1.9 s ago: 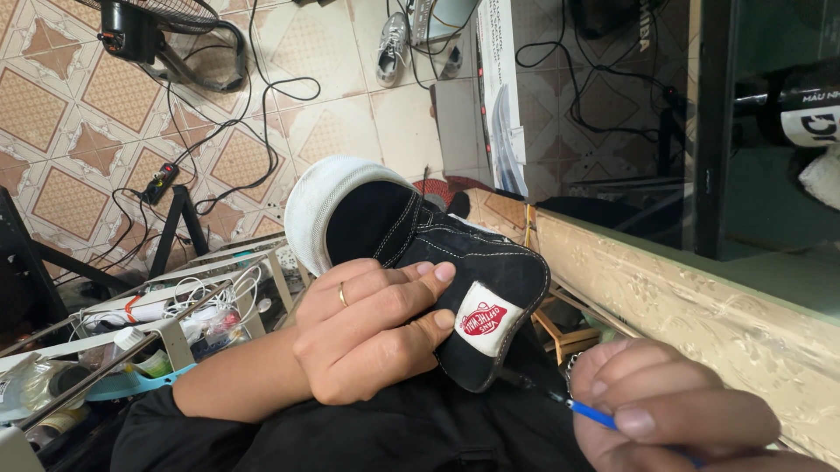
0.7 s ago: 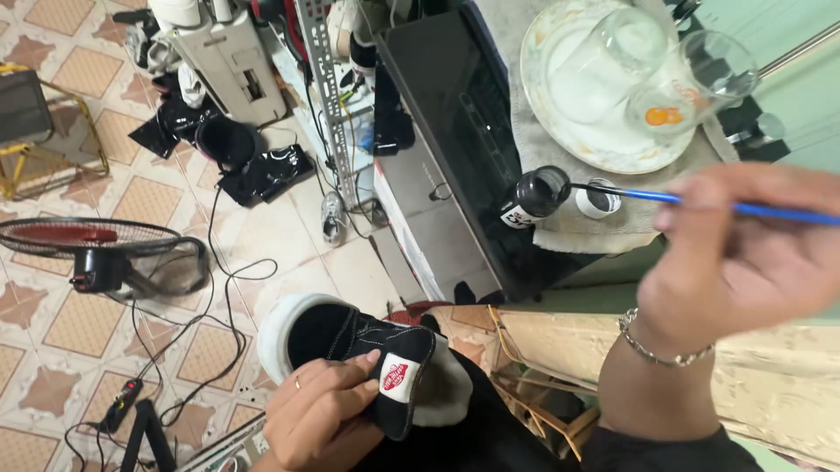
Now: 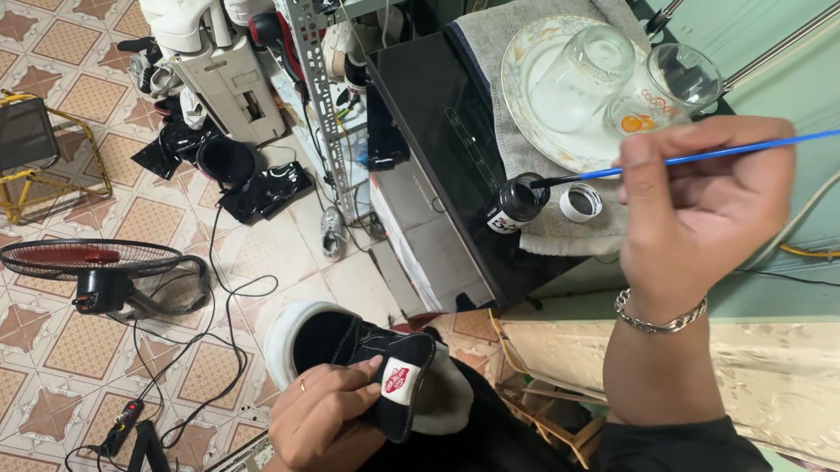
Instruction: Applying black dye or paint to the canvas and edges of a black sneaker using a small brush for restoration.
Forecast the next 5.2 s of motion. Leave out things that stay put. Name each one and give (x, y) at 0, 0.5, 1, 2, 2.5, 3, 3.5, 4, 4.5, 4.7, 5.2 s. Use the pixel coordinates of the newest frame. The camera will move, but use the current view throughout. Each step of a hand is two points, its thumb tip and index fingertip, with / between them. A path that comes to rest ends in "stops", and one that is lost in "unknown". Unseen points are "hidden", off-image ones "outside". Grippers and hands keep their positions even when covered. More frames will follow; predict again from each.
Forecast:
black sneaker with white sole: (367, 361) (374, 348) (378, 326) stops
thin blue paintbrush: (682, 160) (694, 175) (648, 240) (560, 369) (566, 358) (564, 358) (559, 352) (567, 361) (564, 368) (559, 371) (567, 381)
left hand: (397, 375)/(370, 386) (395, 386)/(379, 371) (409, 362)/(393, 352) stops
right hand: (636, 135)/(690, 148) (717, 154)/(723, 162) (733, 281)/(700, 291) (557, 366)/(584, 354) (562, 350)/(583, 344) (563, 354)/(581, 344) (560, 346)/(573, 343) (566, 354)/(582, 353) (564, 365)/(587, 357) (550, 369)/(580, 363) (554, 378)/(583, 370)

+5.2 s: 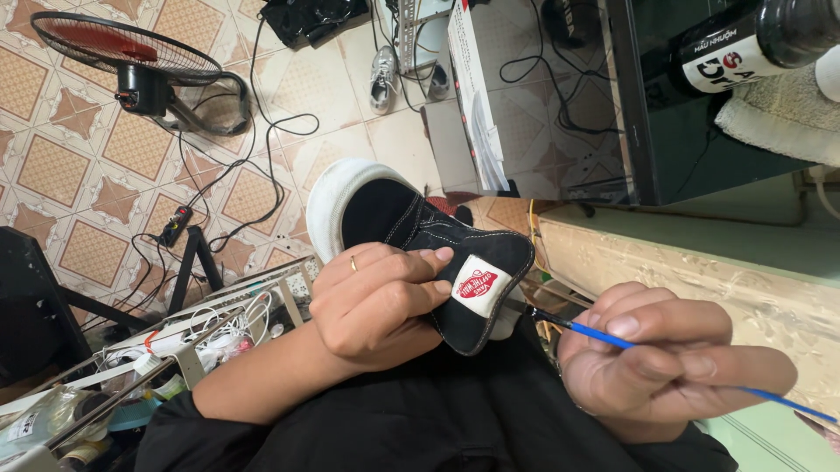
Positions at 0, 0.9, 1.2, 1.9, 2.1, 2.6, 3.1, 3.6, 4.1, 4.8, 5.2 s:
black sneaker with white sole: (421, 245) (420, 246) (421, 247) (423, 244) (423, 245) (422, 239) (420, 239) (420, 235) (419, 234) (416, 233) (400, 227)
thin blue paintbrush: (669, 361) (677, 367) (672, 375) (687, 357) (690, 350) (664, 385) (670, 369) (671, 378) (671, 383) (700, 368) (645, 330)
left hand: (456, 288)/(434, 285) (458, 283)/(431, 285) (456, 284)/(432, 287) (454, 283)/(431, 283) (453, 285)/(433, 285) (449, 296)/(444, 276) (450, 294)/(441, 277) (453, 287)/(442, 273) (452, 281)/(440, 272) (446, 272)/(447, 265) (418, 216)/(368, 218)
right hand: (653, 356)/(697, 348) (662, 340)/(707, 351) (657, 363)/(707, 367) (680, 342)/(720, 345) (684, 325)/(721, 341) (658, 390)/(703, 373) (653, 353)/(710, 357) (654, 365)/(710, 364) (639, 368)/(698, 365) (704, 366)/(748, 358) (697, 385)/(675, 336)

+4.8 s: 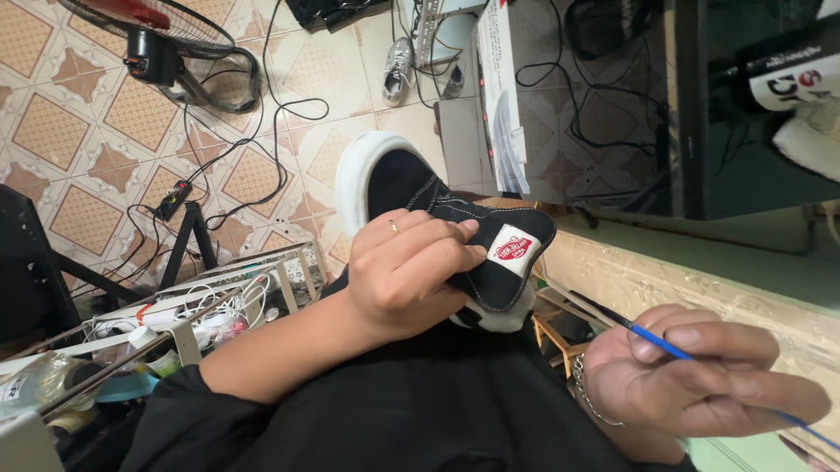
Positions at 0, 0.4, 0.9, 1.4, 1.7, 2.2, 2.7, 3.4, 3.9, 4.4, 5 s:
black sneaker with white sole: (440, 223) (422, 218) (427, 228) (423, 186) (440, 179) (409, 187) (342, 177) (339, 200) (385, 225) (427, 246) (425, 245)
thin blue paintbrush: (702, 364) (645, 333) (528, 298) hidden hidden hidden hidden (578, 272) outside outside outside
left hand: (464, 264)/(471, 254) (440, 208)/(392, 207) (408, 212)/(353, 188) (425, 257)/(406, 210) (377, 293)/(370, 209) (310, 192)/(371, 158) (256, 207)/(295, 157) (251, 214)/(302, 165) (305, 207)/(379, 178) (355, 211)/(420, 202) (352, 208)/(421, 204)
right hand: (709, 360)/(745, 357) (695, 385)/(672, 340) (510, 304)/(503, 255) (487, 271)/(476, 238) (506, 262)/(489, 230) (488, 252)/(465, 223) (464, 258)/(447, 202) (613, 305)/(592, 219) outside outside outside

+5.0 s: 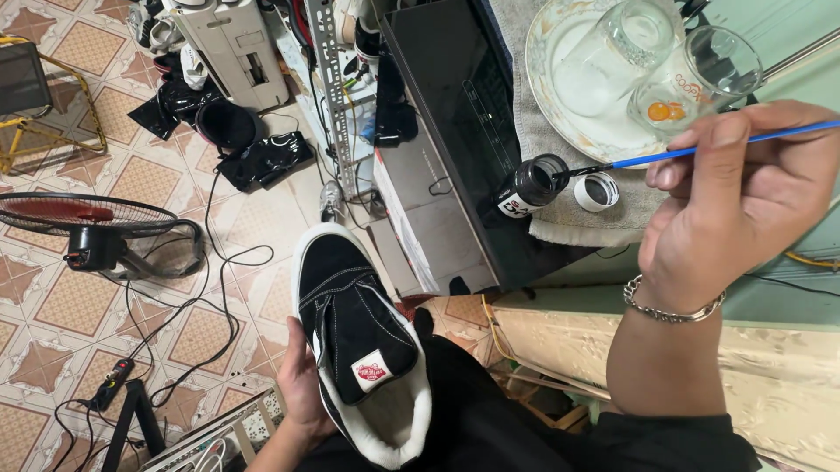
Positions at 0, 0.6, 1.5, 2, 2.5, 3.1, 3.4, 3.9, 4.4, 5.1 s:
black sneaker with white sole: (360, 341) (365, 311) (355, 295) (361, 288) (371, 288) stops
thin blue paintbrush: (696, 149) (691, 156) (581, 284) (516, 359) (509, 367) (510, 369) stops
left hand: (291, 321)/(351, 306) (292, 292)/(361, 279) (280, 287)/(352, 261) (268, 282)/(346, 250) stops
right hand: (727, 128)/(737, 139) (690, 226)/(693, 225) (661, 367)/(673, 352) (539, 367)/(547, 344) (519, 377)/(542, 359) (515, 378)/(537, 361) (520, 384)/(540, 363) (516, 379)/(535, 361) (501, 385)/(527, 366) (515, 384)/(536, 369)

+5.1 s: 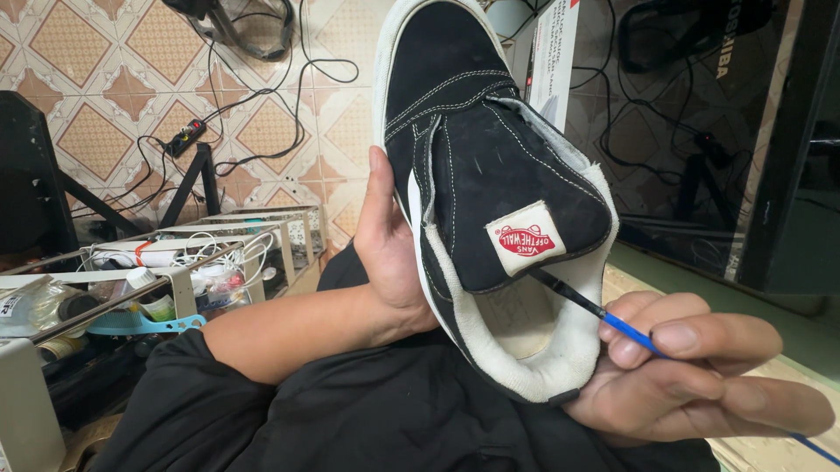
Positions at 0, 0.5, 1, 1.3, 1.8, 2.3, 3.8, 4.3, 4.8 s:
black sneaker with white sole: (492, 194) (492, 193) (489, 192) (489, 192) (477, 194) (476, 197) (510, 251) stops
thin blue paintbrush: (676, 362) (688, 360) (689, 363) (682, 364) (690, 359) (694, 356) outside hidden hidden
left hand: (375, 150)/(485, 138) (373, 150)/(481, 136) (369, 151)/(480, 133) (370, 152)/(482, 137) (364, 157)/(471, 137) (376, 168)/(474, 149) (451, 170)/(524, 185) (453, 170)/(524, 193) (458, 162)/(530, 188)
right hand: (686, 380)/(717, 368) (718, 382)/(820, 395) (756, 398)/outside (729, 394)/(822, 414) (716, 373)/(759, 375) (769, 412)/(769, 400) outside unknown

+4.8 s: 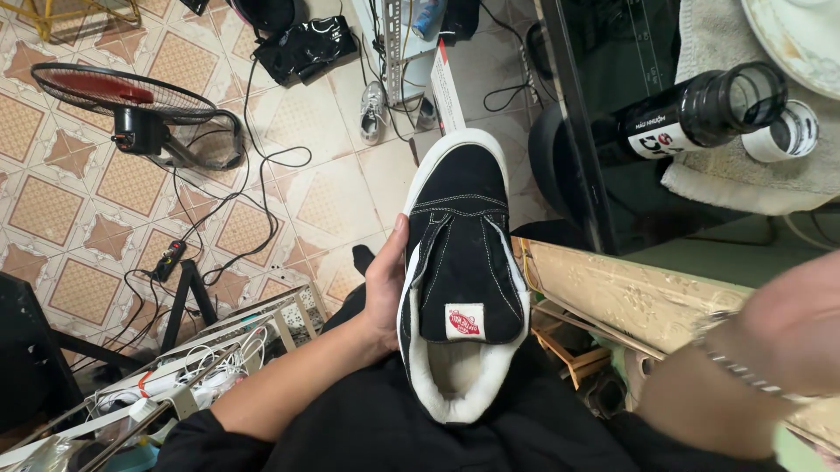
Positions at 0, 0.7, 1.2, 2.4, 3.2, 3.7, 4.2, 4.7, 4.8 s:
black sneaker with white sole: (463, 275) (480, 283) (479, 283) (475, 281) (462, 285) (462, 286) (479, 283) stops
thin blue paintbrush: hidden (629, 272) (628, 272) (643, 257) (825, 17) outside (713, 244) (640, 251) (638, 259)
left hand: (401, 213)/(471, 218) (415, 222)/(478, 224) (414, 222)/(482, 224) (409, 225)/(477, 223) (404, 228)/(465, 224) (403, 228)/(464, 226) (415, 223)/(479, 225) stops
right hand: outside (619, 263)/(664, 267) (618, 257)/(661, 261) (640, 245)/(673, 253) (767, 19)/(794, 7) outside (736, 232)/(770, 233) (624, 229)/(673, 240) (619, 236)/(670, 245)

